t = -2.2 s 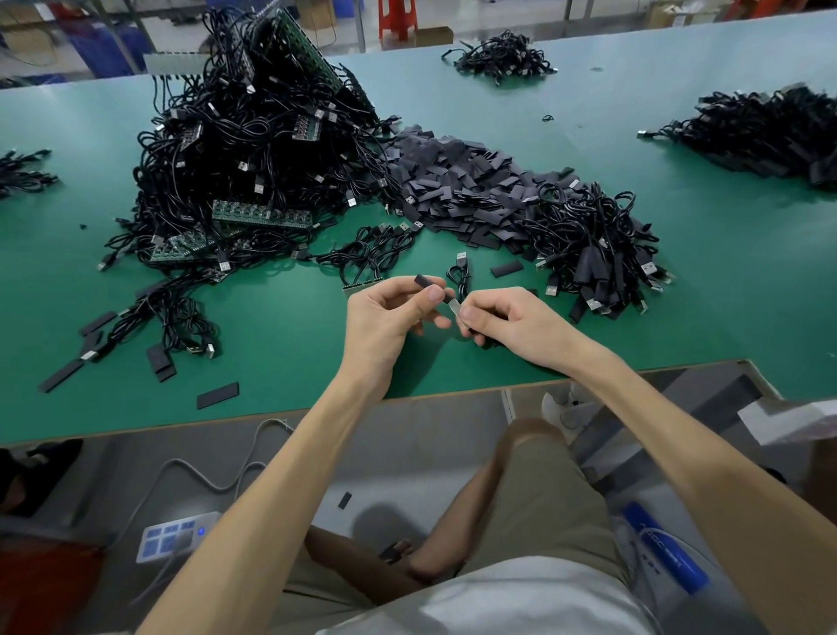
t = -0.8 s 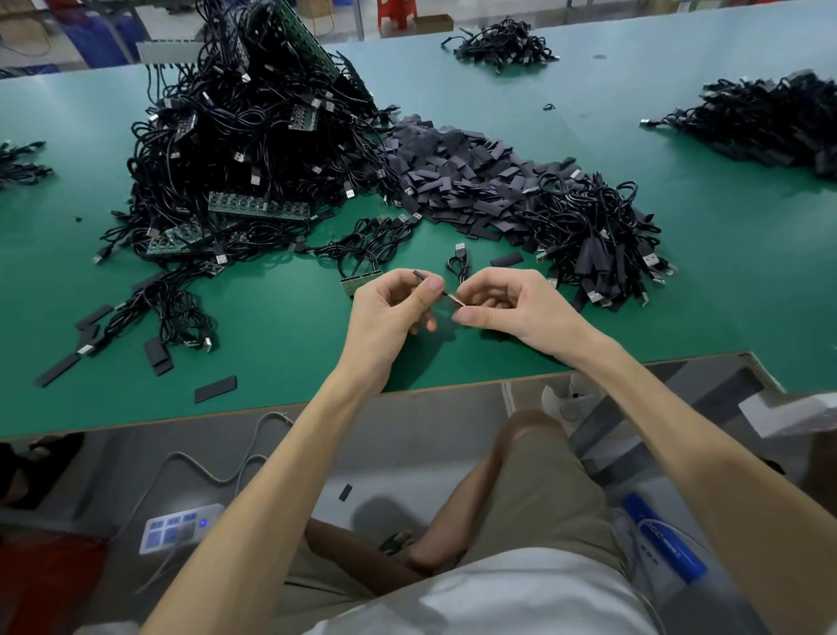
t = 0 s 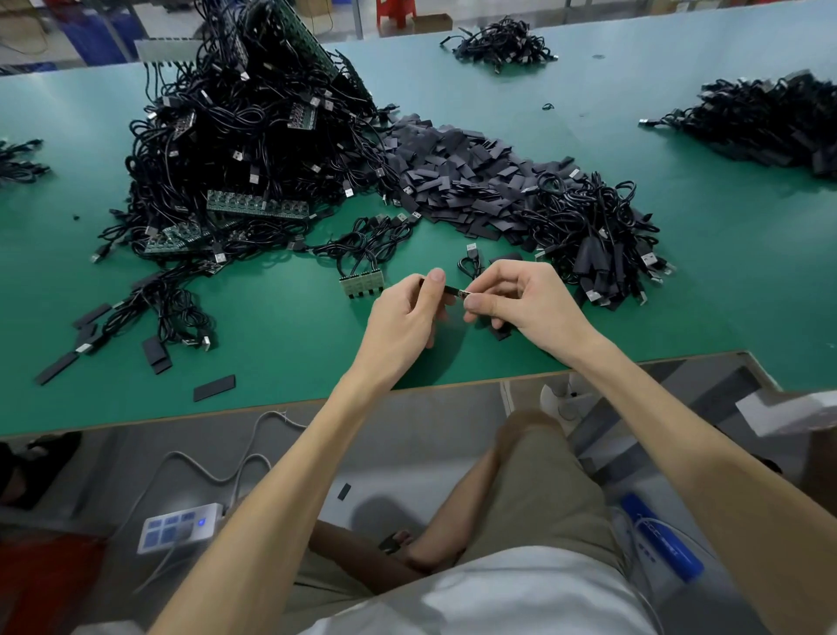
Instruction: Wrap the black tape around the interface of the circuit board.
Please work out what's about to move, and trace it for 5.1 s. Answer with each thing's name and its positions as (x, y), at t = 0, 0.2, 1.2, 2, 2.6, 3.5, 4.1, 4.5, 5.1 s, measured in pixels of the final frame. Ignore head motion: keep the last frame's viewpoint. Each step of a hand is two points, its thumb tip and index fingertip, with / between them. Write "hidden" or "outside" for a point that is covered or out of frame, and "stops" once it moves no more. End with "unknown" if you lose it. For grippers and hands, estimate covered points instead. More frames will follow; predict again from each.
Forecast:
flat black tape sleeve: (442, 288) (444, 292) (442, 288) (447, 294) (458, 298) (458, 301) (458, 291) (456, 297) (459, 302)
left hand: (437, 271)/(443, 314) (450, 281)/(446, 317) (432, 274)/(437, 293) (446, 292)/(452, 301) (454, 301)/(458, 301) (461, 308)/(462, 304) (447, 293)/(454, 289) (445, 298)/(450, 292) (456, 313)/(458, 300)
right hand: (463, 300)/(469, 296) (461, 307)/(470, 300) (467, 295)/(465, 299) (469, 294)/(467, 299) (475, 285)/(479, 293) (469, 291)/(475, 297) (473, 283)/(482, 295) (468, 292)/(480, 301) (465, 304)/(475, 304)

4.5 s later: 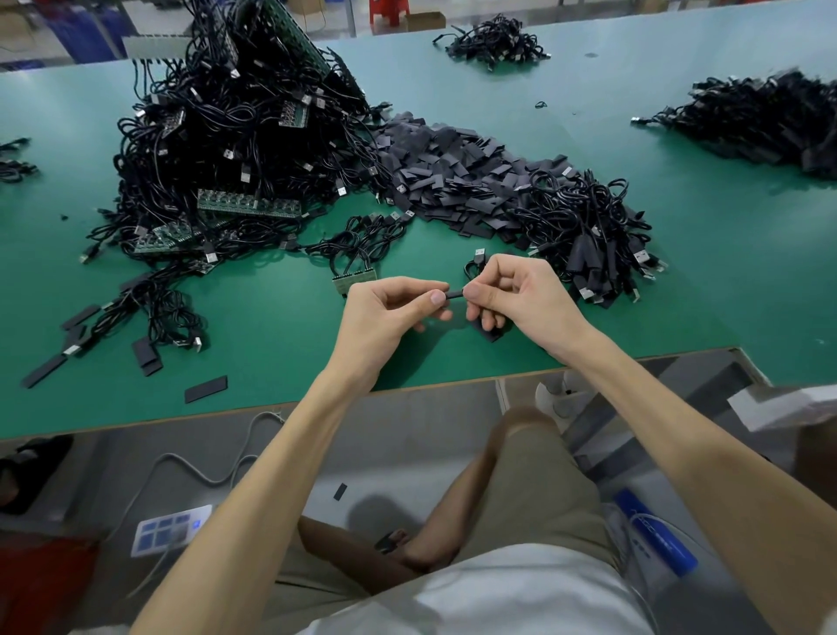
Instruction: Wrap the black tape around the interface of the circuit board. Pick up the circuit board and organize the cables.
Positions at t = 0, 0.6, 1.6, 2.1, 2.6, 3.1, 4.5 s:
black USB cable with small circuit board: (473, 270) (474, 269) (478, 269) (479, 262) (475, 262) (463, 261) (649, 190)
flat black tape sleeve: (451, 295) (454, 299) (452, 289) (449, 293) (456, 294) (458, 287) (703, 213)
left hand: (440, 295)/(445, 289) (452, 310)/(453, 298) (443, 301)/(440, 286) (431, 295)/(435, 292) (455, 298)/(452, 305) (446, 288)/(455, 299) (481, 214)/(487, 196)
right hand: (463, 290)/(475, 298) (460, 302)/(470, 301) (469, 289)/(477, 292) (463, 290)/(470, 286) (461, 302)/(460, 293) (470, 272)/(456, 284) (478, 277)/(472, 273)

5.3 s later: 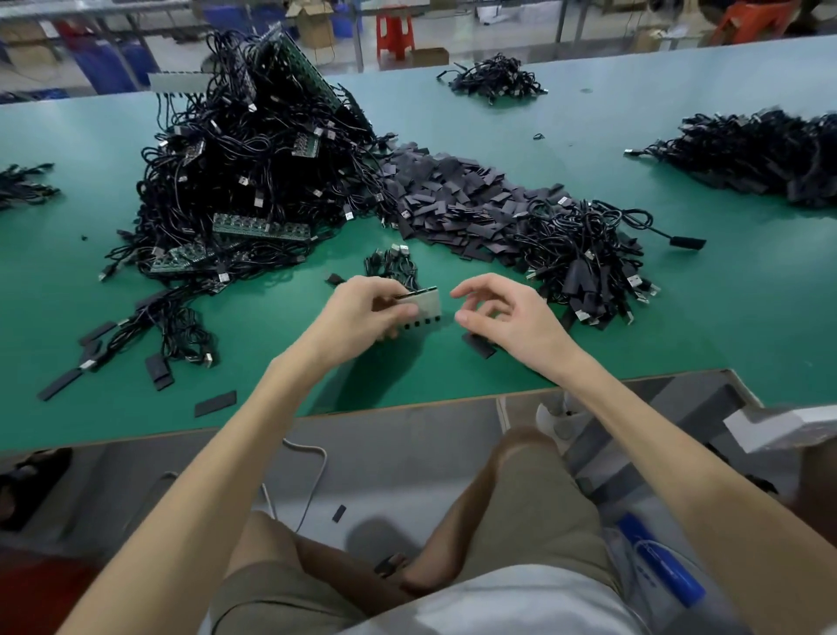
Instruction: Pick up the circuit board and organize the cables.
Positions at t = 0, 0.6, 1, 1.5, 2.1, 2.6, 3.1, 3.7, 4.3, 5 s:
green circuit board strip with black cables: (403, 288) (419, 293) (418, 294) (413, 288) (387, 288) (389, 299) (390, 306) (399, 296) (356, 280) (343, 287)
black USB cable with small circuit board: hidden hidden hidden (458, 305) (435, 291) (443, 301) (435, 299) (455, 295) (500, 336) (493, 321)
flat black tape sleeve: (479, 344) (479, 344) (479, 344) (479, 344) (479, 344) (479, 344) (479, 344) (479, 344) (479, 344) (480, 377)
left hand: (412, 310)/(405, 317) (449, 316)/(448, 307) (452, 316)/(445, 314) (449, 307)/(443, 312) (366, 315)/(378, 310) (361, 334)/(385, 335) (417, 353)/(394, 344) (409, 347)/(420, 347) (345, 317)/(348, 309) (488, 392)/(492, 369)
right hand: (459, 317)/(456, 301) (464, 321)/(468, 315) (465, 321)/(468, 315) (466, 310)/(472, 309) (496, 285)/(494, 281) (514, 271)/(508, 274) (494, 282)/(495, 284) (508, 268)/(510, 265) (520, 264)/(514, 263) (513, 273)/(506, 260)

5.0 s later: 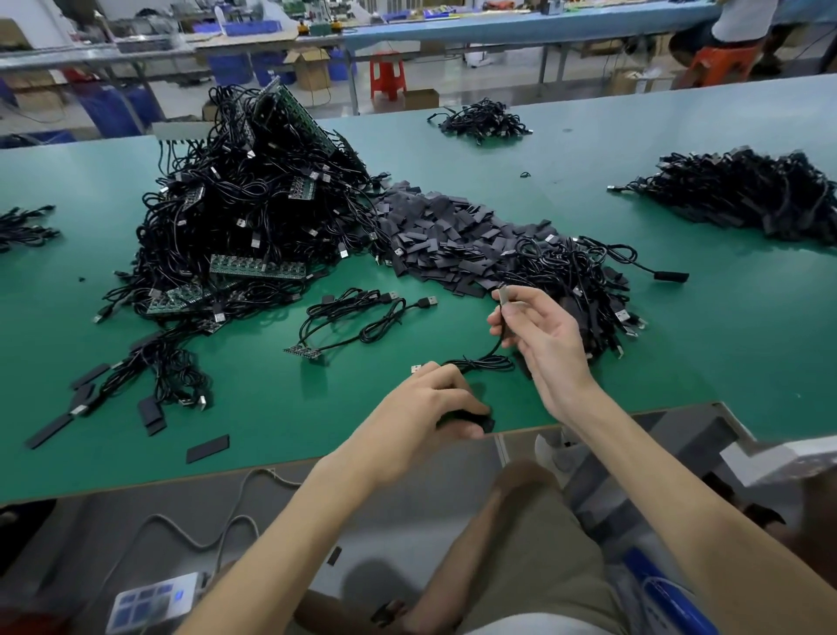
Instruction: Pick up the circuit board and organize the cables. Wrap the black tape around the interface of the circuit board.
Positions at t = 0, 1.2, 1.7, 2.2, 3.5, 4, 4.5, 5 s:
black USB cable with small circuit board: (487, 357) (454, 365) (453, 363) (452, 363) (453, 364) (457, 369) stops
flat black tape sleeve: (473, 420) (432, 358) (424, 353) (426, 349) (425, 355) (437, 359) (433, 359) (440, 363)
left hand: (484, 430)/(487, 406) (451, 369)/(444, 356) (433, 356)/(434, 341) (427, 358)/(436, 339) (416, 357)/(433, 347) (432, 364)/(445, 348) (428, 364)/(438, 352) (438, 367)/(449, 359)
right hand: (504, 309)/(497, 297) (455, 354)/(451, 358) (457, 351)/(454, 356) (462, 344)/(458, 345) (457, 354)/(450, 356) (451, 357)/(450, 362) (452, 358)/(454, 356) (451, 363)/(455, 363)

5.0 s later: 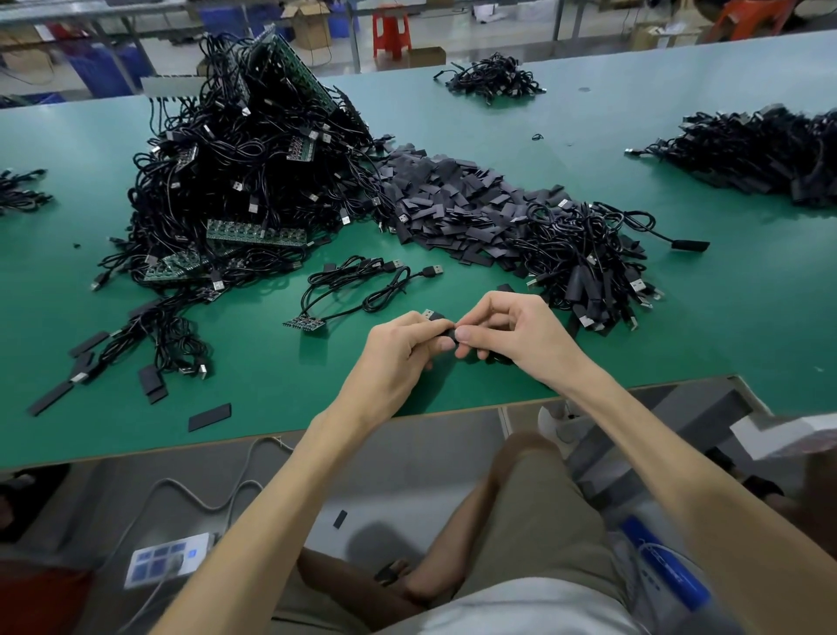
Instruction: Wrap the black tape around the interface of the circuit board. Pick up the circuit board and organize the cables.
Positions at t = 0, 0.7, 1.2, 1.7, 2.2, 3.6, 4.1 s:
black USB cable with small circuit board: (464, 340) (466, 337) (466, 337) (469, 337) (470, 338) (556, 197) (576, 232)
flat black tape sleeve: (446, 334) (442, 335) (444, 339) (444, 327) (446, 326) (533, 227) hidden
left hand: (444, 338)/(456, 329) (445, 339)/(446, 331) (450, 345)/(453, 336) (438, 329)/(437, 317) (431, 324)/(434, 318) (546, 223)/(537, 241) (584, 249)/(559, 261)
right hand: (457, 334)/(462, 334) (456, 335)/(458, 331) (459, 340)/(463, 334) (460, 332)/(472, 322) (459, 334)/(470, 324) (482, 312)/(472, 310) (499, 324)/(488, 317)

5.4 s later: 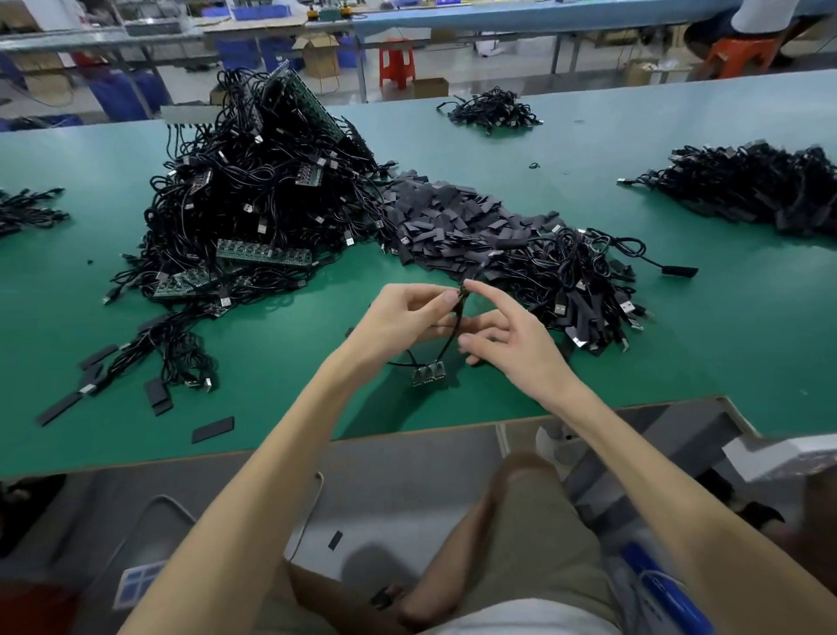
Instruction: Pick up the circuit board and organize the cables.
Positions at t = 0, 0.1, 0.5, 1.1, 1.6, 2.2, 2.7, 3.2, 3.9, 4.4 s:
green circuit board strip with black cables: (421, 347) (411, 350) (402, 351) (420, 334) (423, 335) (379, 309) (343, 304) stops
black USB cable with small circuit board: hidden hidden (450, 323) (463, 312) (466, 311) (468, 314) (468, 327) (437, 326) (427, 347) (424, 347)
flat black tape sleeve: hidden hidden hidden (503, 314) (503, 314) hidden hidden hidden hidden (477, 330)
left hand: (451, 297)/(460, 299) (454, 317)/(459, 310) (424, 404)/(424, 352) (446, 344)/(435, 355) (443, 357)/(439, 351) (409, 339)/(410, 336) (482, 361)/(474, 305) (448, 334)/(445, 339) (451, 354)/(441, 343) (449, 354)/(433, 346)
right hand: (462, 338)/(467, 283) (463, 336)/(461, 292) (461, 343)/(453, 311) (451, 360)/(452, 356) (451, 359)/(462, 359) (461, 341)/(468, 343) (468, 332)/(467, 330) (502, 294)/(486, 293) (497, 332)/(493, 289) (480, 333)/(480, 303)

